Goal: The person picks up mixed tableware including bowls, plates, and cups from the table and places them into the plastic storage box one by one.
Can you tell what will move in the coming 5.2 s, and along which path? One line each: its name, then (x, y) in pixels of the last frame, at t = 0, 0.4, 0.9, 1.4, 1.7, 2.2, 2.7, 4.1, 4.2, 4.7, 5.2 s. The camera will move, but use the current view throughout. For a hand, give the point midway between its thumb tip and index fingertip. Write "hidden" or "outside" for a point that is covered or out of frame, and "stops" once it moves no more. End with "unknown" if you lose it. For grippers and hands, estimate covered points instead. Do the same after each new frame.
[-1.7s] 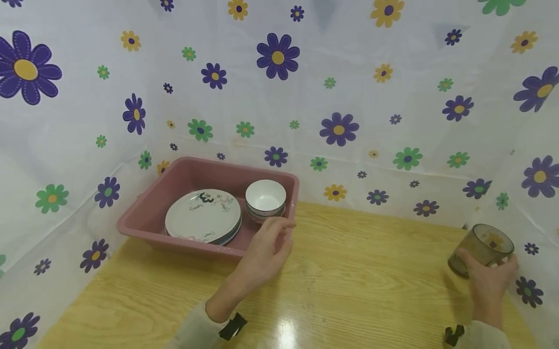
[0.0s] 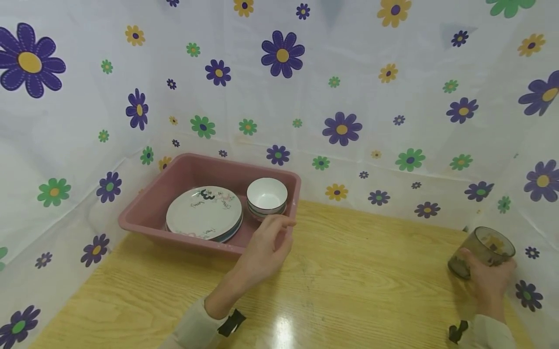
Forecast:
smoky translucent cup: (481, 254) (480, 252) (476, 246) (467, 234) (457, 228) (443, 222) (427, 222) (367, 228) (362, 229) (340, 241) (329, 248)
left hand: (285, 227) (285, 226) (284, 226) (285, 227) (285, 227) (284, 227) (283, 226) (290, 234) (292, 235) (299, 243) (303, 246)
right hand: (463, 243) (462, 242) (457, 236) (447, 229) (438, 222) (424, 219) (404, 217) (353, 228) (350, 230) (331, 239) (321, 244)

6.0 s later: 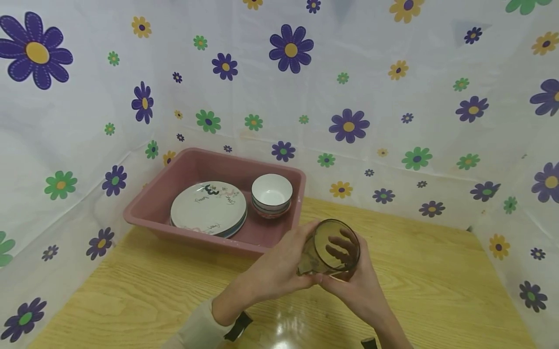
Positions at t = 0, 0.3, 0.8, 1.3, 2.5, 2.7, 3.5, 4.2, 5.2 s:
smoky translucent cup: (330, 248) (329, 249) (327, 249) (327, 250) (289, 214) (285, 209) (270, 199) (269, 203) (273, 216)
left hand: (310, 244) (309, 244) (309, 245) (310, 247) (280, 215) (275, 211) (260, 200) (256, 203) (260, 219)
right hand: (318, 246) (317, 246) (314, 248) (315, 248) (313, 235) (308, 232) (298, 227) (288, 226) (285, 231)

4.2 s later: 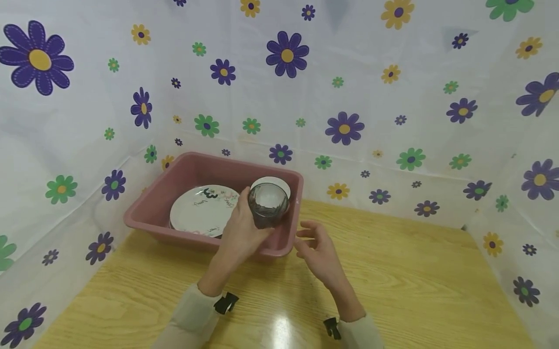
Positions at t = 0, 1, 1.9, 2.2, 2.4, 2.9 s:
smoky translucent cup: (268, 205) (272, 217) stops
left hand: (255, 205) (259, 220) stops
right hand: (287, 227) (284, 232) (280, 235) stops

